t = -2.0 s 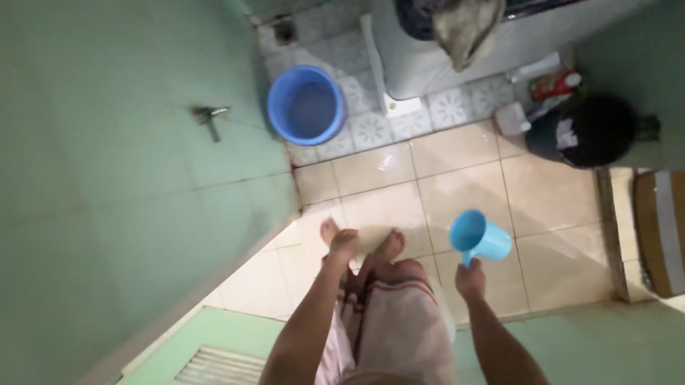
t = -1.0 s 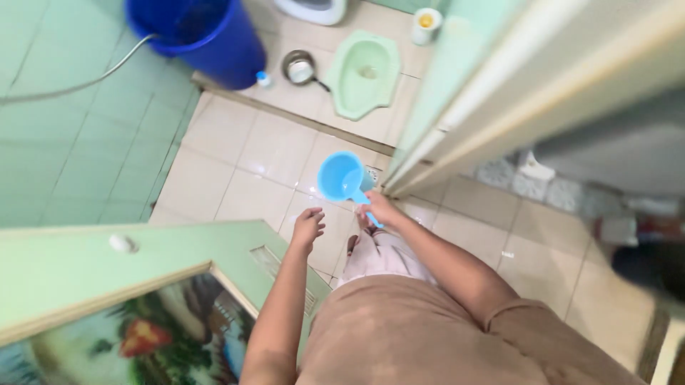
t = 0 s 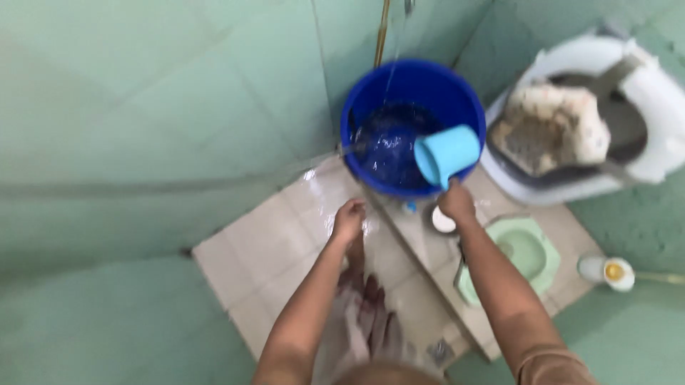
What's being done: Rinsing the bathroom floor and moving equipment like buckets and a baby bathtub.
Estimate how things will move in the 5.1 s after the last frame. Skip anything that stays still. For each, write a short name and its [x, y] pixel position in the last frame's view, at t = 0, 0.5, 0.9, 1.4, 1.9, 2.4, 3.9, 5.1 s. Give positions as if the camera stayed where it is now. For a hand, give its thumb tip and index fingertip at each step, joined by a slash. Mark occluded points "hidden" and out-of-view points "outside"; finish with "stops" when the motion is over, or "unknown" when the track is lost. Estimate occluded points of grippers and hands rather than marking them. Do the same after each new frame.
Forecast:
light blue water dipper: [445, 155] [411, 147] [419, 106] [530, 352] outside outside outside outside
small periwinkle blue bucket: outside outside outside outside outside outside outside [581, 371]
left hand: [363, 201]/[367, 197] [357, 163]/[359, 159] [380, 161]/[383, 157] [467, 352]/[477, 344] outside outside outside [535, 383]/[532, 378]
right hand: [445, 188]/[452, 176] [406, 164]/[412, 164] [418, 145]/[423, 142] outside outside outside outside outside

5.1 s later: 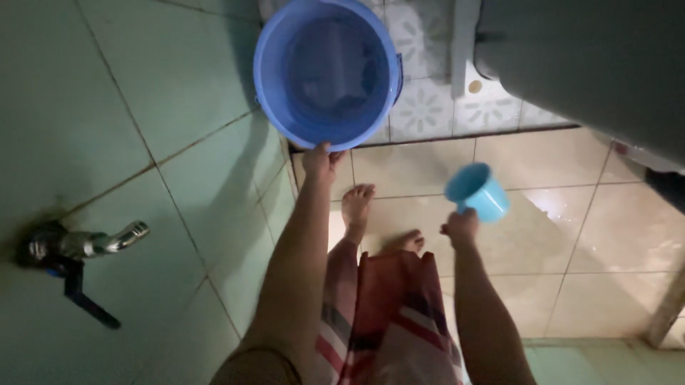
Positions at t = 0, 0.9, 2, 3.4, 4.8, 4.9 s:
light blue water dipper: [477, 194] [501, 213] [487, 227] [474, 253] outside outside
small periwinkle blue bucket: [325, 73] [328, 160] [357, 197] [328, 90] stops
metal tap with black lever: [73, 257] [73, 257] [73, 257] [2, 304] outside outside
left hand: [328, 143]/[327, 139] [325, 141]/[327, 147] [321, 125]/[333, 121] [145, 257]/[161, 253] outside outside
right hand: [454, 216]/[459, 212] [463, 251]/[471, 244] [462, 260]/[467, 257] [458, 305]/[461, 298] outside outside

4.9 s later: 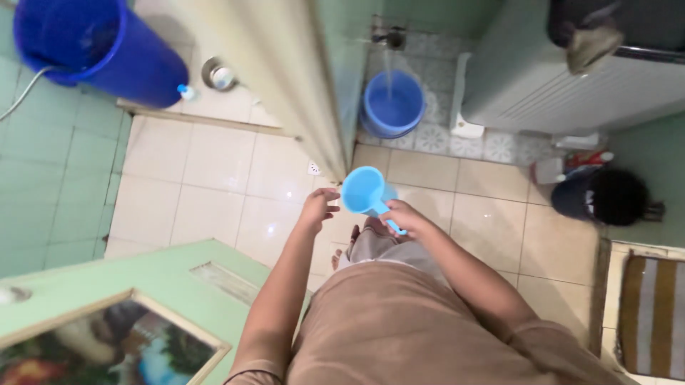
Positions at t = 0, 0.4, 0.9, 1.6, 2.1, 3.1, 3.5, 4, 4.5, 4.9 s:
light blue water dipper: [368, 192] [296, 189] [232, 139] [111, 48] [104, 17] outside outside [269, 209] [388, 350] [455, 371]
left hand: [333, 194]/[335, 189] [262, 207]/[265, 202] [201, 180]/[204, 176] [82, 119]/[87, 116] [59, 88]/[62, 87] [29, 45]/[36, 37] [81, 39]/[92, 30] [224, 138]/[233, 139] [356, 225]/[360, 224] [458, 226]/[459, 229]
right hand: [382, 214]/[382, 214] [317, 218]/[316, 213] [251, 158]/[254, 158] [136, 75]/[139, 73] [121, 33]/[122, 26] [58, 8]/[59, 5] [48, 24]/[56, 22] [228, 230]/[234, 232] [338, 336]/[340, 338] [405, 353]/[406, 357]

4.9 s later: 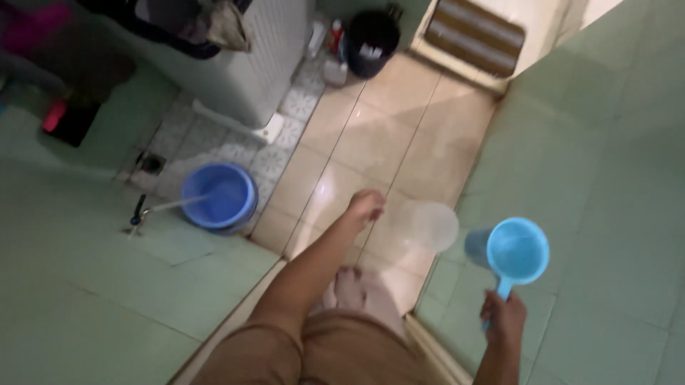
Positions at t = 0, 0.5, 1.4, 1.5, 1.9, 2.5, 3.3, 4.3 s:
light blue water dipper: [512, 251] [472, 120] [432, 102] [443, 111] [362, 143] [355, 107] [324, 227] outside
left hand: [378, 198]/[381, 196] [340, 132]/[341, 132] [317, 125]/[318, 126] [314, 129]/[316, 129] [300, 147]/[297, 146] [280, 177]/[281, 177] [314, 275]/[311, 271] outside
right hand: [488, 292]/[492, 292] [453, 145]/[457, 150] [417, 120]/[420, 121] [427, 128]/[431, 129] [354, 159]/[360, 159] [373, 132]/[374, 127] [351, 213]/[344, 214] outside

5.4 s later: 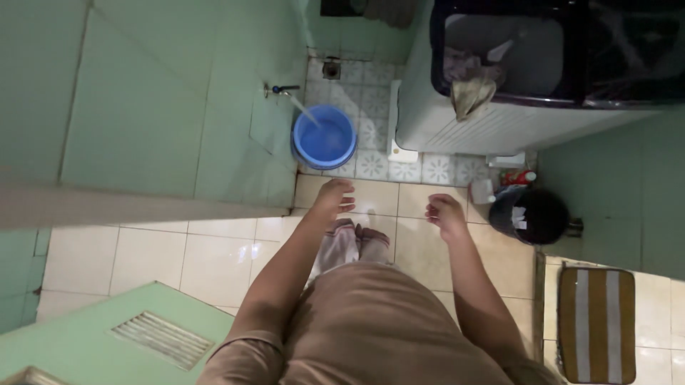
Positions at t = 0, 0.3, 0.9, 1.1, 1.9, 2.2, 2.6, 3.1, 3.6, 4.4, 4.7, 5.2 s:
dirty beige rag: [472, 95] [472, 95] [465, 104] [494, 91] [649, 40] stops
left hand: [348, 187]/[349, 183] [327, 159]/[328, 156] [370, 107]/[371, 105] [407, 102]/[408, 102] [402, 106]/[401, 105] [380, 105]/[380, 102] [341, 97]/[343, 95] [277, 119]/[278, 117] [290, 126]/[292, 123] [308, 103]/[308, 101] [322, 111]/[323, 111] [327, 102]/[327, 99]
right hand: [432, 200]/[430, 199] [413, 167]/[411, 165] [464, 115]/[471, 118] [507, 100]/[506, 94] [530, 86]/[535, 80] [463, 107]/[462, 102] [439, 97]/[439, 92] [385, 129]/[385, 126] [376, 145]/[377, 142] [424, 116]/[421, 114] [423, 114]/[420, 110] [435, 106]/[431, 100]

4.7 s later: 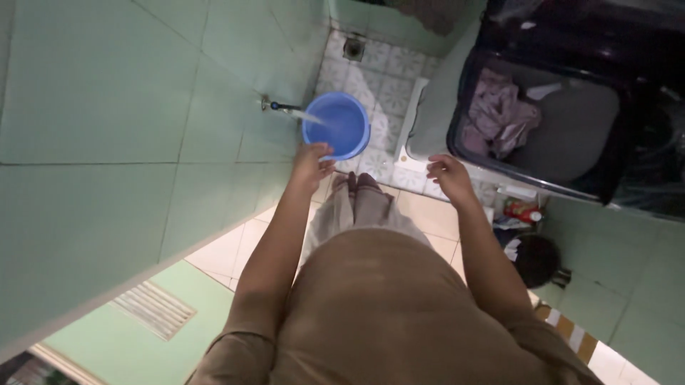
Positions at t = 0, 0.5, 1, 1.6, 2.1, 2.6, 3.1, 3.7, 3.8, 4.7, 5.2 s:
metal tap with black lever: [278, 106] [278, 106] [278, 106] [278, 106] [278, 106] [278, 106] [278, 106] [278, 106] [278, 106] [280, 80] [278, 79]
left hand: [322, 145]/[323, 142] [328, 140]/[329, 135] [296, 197]/[299, 193] [259, 245]/[264, 238] [259, 246]/[266, 239] [253, 238]/[260, 232] [284, 211]/[289, 208] [312, 158]/[314, 156] [315, 155]/[316, 154] [282, 74]/[279, 72] [280, 71]/[277, 69]
right hand: [432, 168]/[430, 160] [445, 172]/[443, 162] [425, 219]/[425, 211] [361, 272]/[361, 259] [362, 282]/[365, 268] [360, 275]/[365, 261] [392, 248]/[395, 236] [419, 177]/[416, 171] [416, 172]/[412, 167] [355, 150]/[355, 150] [356, 149]/[354, 151]

